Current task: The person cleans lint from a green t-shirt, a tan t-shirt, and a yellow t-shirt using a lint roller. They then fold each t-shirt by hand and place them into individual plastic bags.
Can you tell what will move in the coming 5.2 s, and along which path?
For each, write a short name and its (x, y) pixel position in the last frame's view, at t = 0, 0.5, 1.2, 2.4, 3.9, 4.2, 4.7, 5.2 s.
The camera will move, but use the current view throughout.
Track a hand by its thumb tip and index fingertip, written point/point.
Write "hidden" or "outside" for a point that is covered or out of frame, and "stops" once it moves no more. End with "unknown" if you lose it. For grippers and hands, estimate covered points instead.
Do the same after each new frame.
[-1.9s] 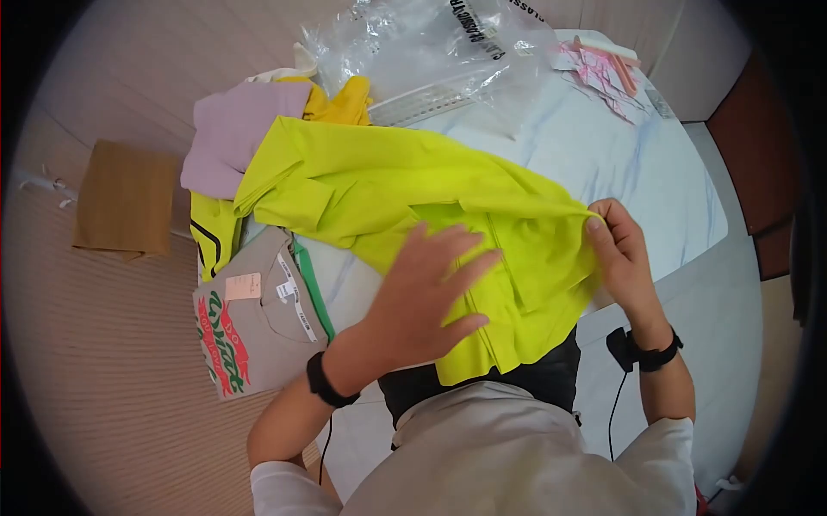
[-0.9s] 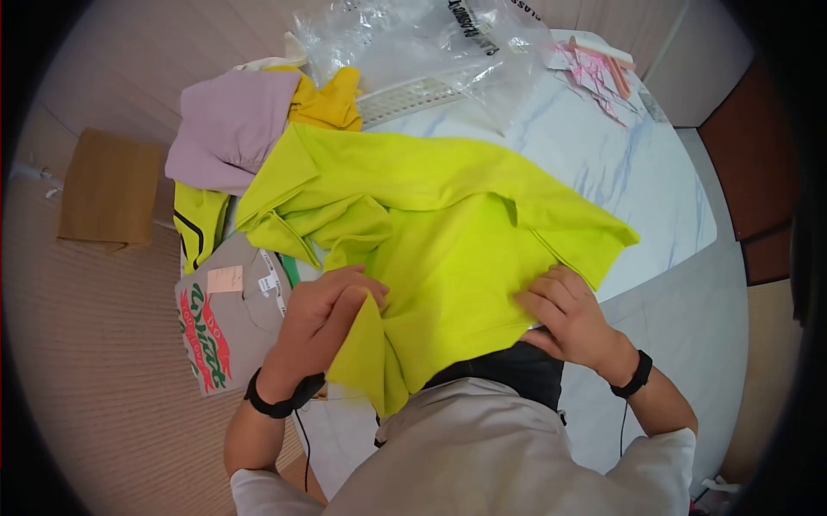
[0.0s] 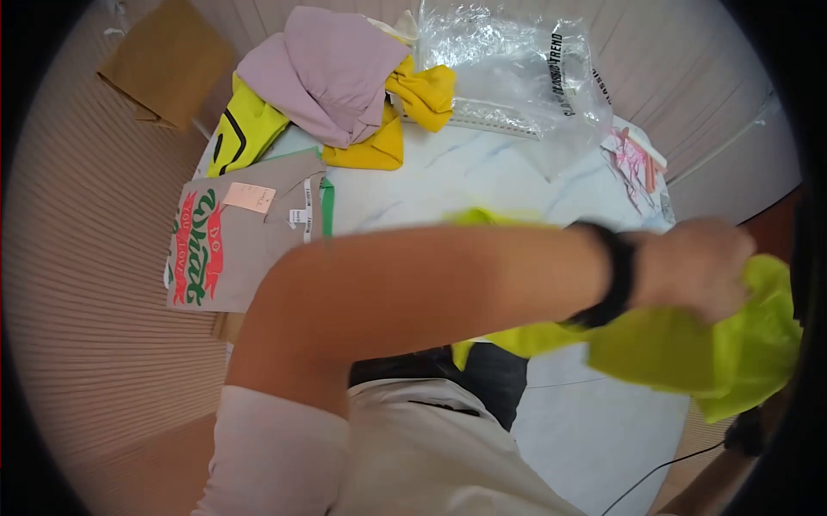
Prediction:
neon yellow Coffee t-shirt: (685, 348) (690, 188) (456, 239) (479, 268) (485, 141) (477, 192) (478, 206) (491, 199)
left hand: (724, 302)/(722, 271) (625, 2)/(616, 14) (381, 199)/(372, 150) (450, 186)/(428, 170) outside (445, 63)/(452, 2) (397, 230)/(398, 173) (401, 183)/(404, 133)

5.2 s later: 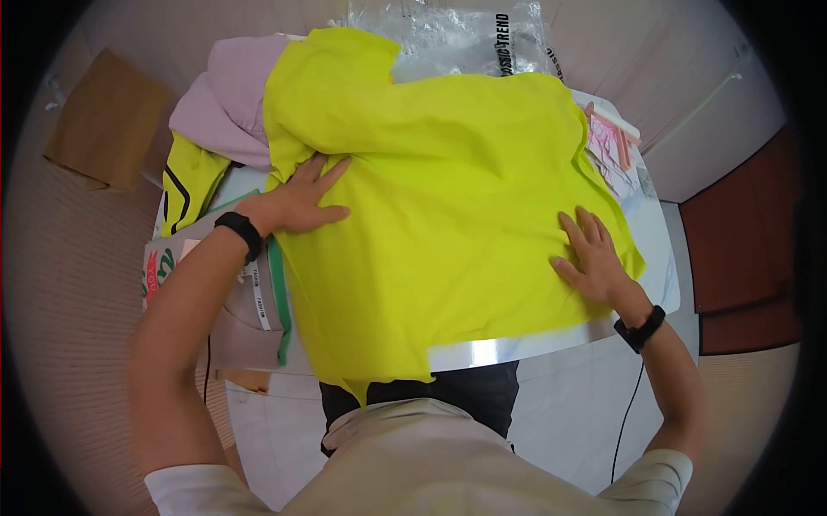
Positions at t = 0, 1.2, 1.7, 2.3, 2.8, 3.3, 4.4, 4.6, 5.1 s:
neon yellow Coffee t-shirt: (439, 213) (440, 222) (436, 232) (333, 189) (522, 353) (533, 283) (425, 277) (435, 263) (446, 257)
left hand: (344, 214)/(341, 159) (375, 383)/(381, 311) (330, 378)/(350, 366) (111, 290)/(90, 215) unknown
right hand: (563, 260)/(573, 212) (534, 291)/(533, 241) (576, 344)/(566, 328) (750, 255)/(758, 220) unknown

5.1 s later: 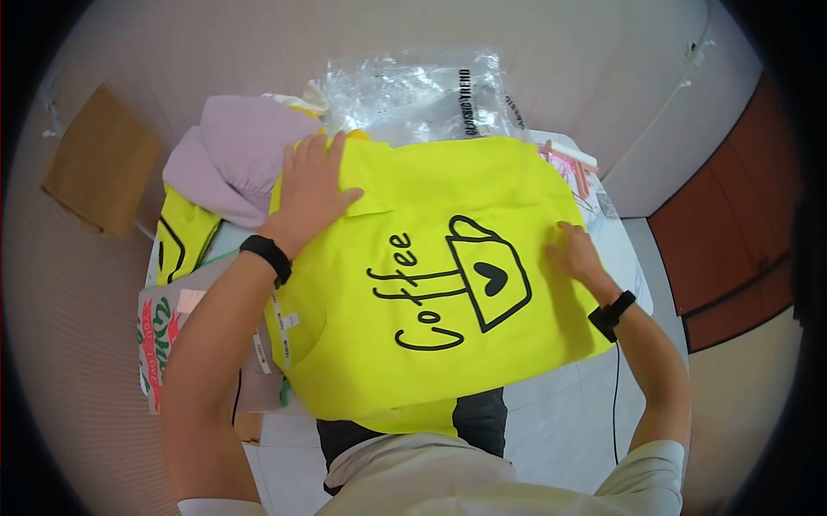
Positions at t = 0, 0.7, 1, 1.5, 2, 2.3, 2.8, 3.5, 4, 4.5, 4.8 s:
neon yellow Coffee t-shirt: (433, 277) (436, 278) (433, 281) (430, 309) (424, 317) (419, 315) (425, 306) (432, 290) (435, 292) (437, 295) (442, 297)
left hand: (347, 190)/(342, 138) (350, 124)/(345, 108) (389, 350)/(379, 275) (364, 320)/(361, 264) (393, 437)/(382, 370) (351, 421)/(359, 336) (354, 408)/(357, 318) (361, 420)/(364, 332) (359, 424)/(362, 334) (359, 444)/(366, 362) (373, 452)/(370, 384)
right hand: (548, 248)/(559, 225) (518, 243)/(529, 214) (495, 285)/(504, 238) (490, 280)/(504, 235) (492, 273)/(504, 231) (527, 306)/(531, 258) (560, 288)/(569, 254) (587, 276)/(601, 260) (604, 287)/(606, 285) (585, 302)/(588, 293) (594, 224)/(598, 226)

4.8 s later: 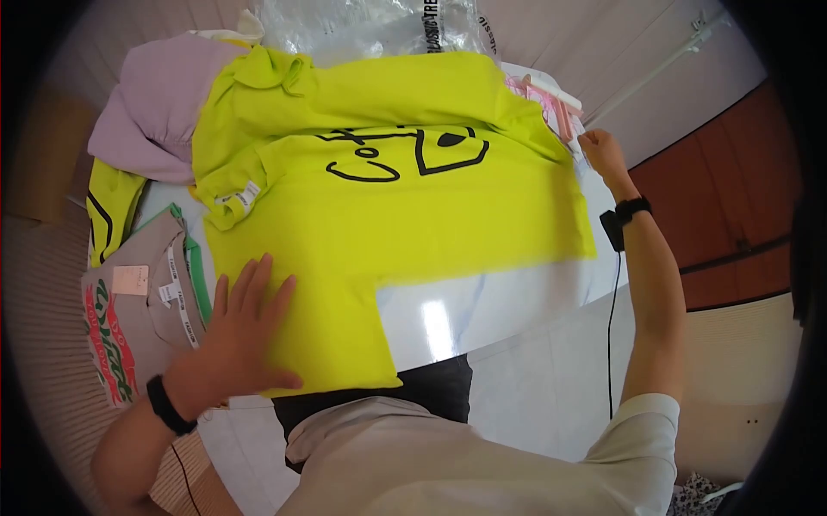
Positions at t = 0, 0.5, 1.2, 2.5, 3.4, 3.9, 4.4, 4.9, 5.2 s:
neon yellow Coffee t-shirt: (388, 174) (366, 177) (321, 206) (321, 225) (320, 202) (347, 196) (347, 197) (360, 196) (360, 198)
pink lint roller: (556, 98) (554, 98) (484, 72) (247, 327) (231, 334) (240, 333) (236, 338) (350, 326) (310, 330)
left hand: (293, 383)/(290, 284) (324, 410)/(295, 333) (292, 387)/(270, 354) (292, 420)/(299, 410) (281, 436)/(282, 427) (212, 259)/(225, 240) (223, 262)/(242, 222) (229, 243)/(246, 203) (248, 329)/(276, 228)
right hand: (577, 139)/(582, 144) (561, 113)/(569, 120) (539, 120)/(533, 97) (296, 336)/(258, 310) (262, 329)/(249, 320) (271, 307)/(259, 313) (263, 315)/(250, 323) (417, 301)/(400, 306) (366, 307)/(352, 315)

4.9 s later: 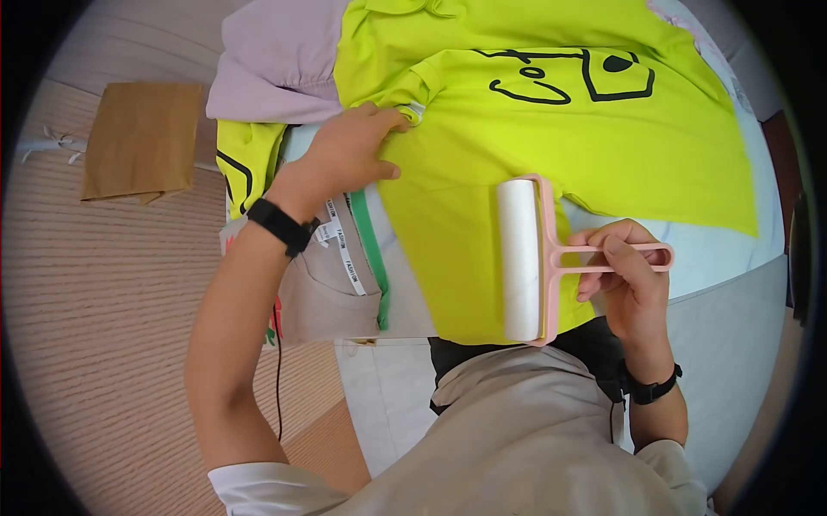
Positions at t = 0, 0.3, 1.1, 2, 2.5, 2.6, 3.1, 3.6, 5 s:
neon yellow Coffee t-shirt: (536, 116) (541, 118) (510, 111) (521, 113) (545, 107) (545, 107) (534, 117) stops
pink lint roller: (536, 261) (501, 266) (554, 201) (583, 266) (672, 265) (670, 240) (448, 222) (456, 231) (421, 227)
left hand: (393, 173)/(407, 130) (417, 263)/(447, 153) (409, 240)/(425, 119) (404, 237)/(427, 118) (465, 293)/(505, 187) (470, 344)/(522, 253) (441, 350)/(455, 318) (397, 257)/(379, 154) (402, 257)/(360, 160)
right hand: (612, 238)/(594, 243) (569, 244)/(551, 251) (628, 166)/(614, 179) (660, 246)/(645, 250) (751, 264)/(731, 263) (758, 252)/(733, 239) (502, 154)/(481, 172) (523, 164)/(501, 182) (463, 160)/(460, 179)

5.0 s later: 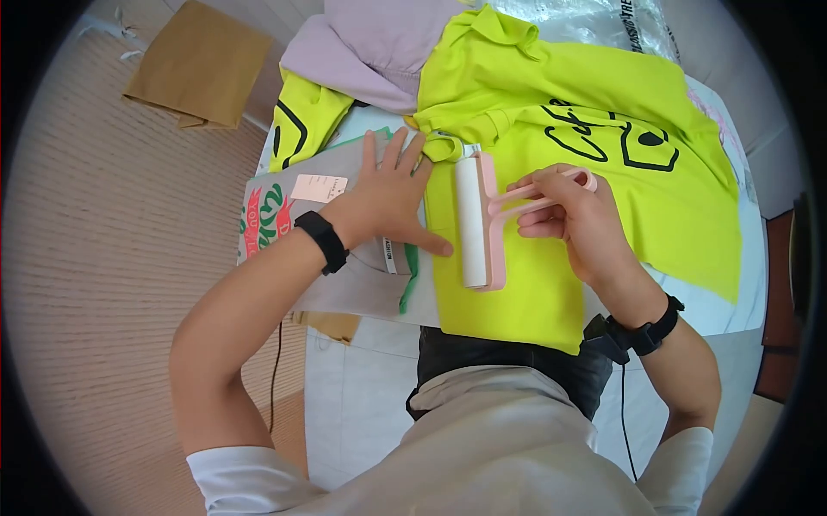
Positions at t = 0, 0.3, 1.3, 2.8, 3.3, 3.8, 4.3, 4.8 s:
pink lint roller: (485, 219) (456, 221) (622, 231) (627, 228) (729, 262) (672, 232) (738, 266) (698, 239)
left hand: (438, 251)/(423, 154) (428, 260)/(415, 152) (426, 258)/(417, 148) (492, 287)/(514, 172) (490, 286)/(514, 172) (489, 286)/(513, 173) (525, 291)/(568, 185) (585, 269)/(599, 167)
right hand: (536, 174)/(527, 190) (498, 171)/(490, 182) (683, 203)/(664, 212) (680, 203)/(663, 208) (770, 257)/(759, 256) (723, 209)/(710, 214) (780, 251)/(766, 255) (749, 221)/(735, 228)

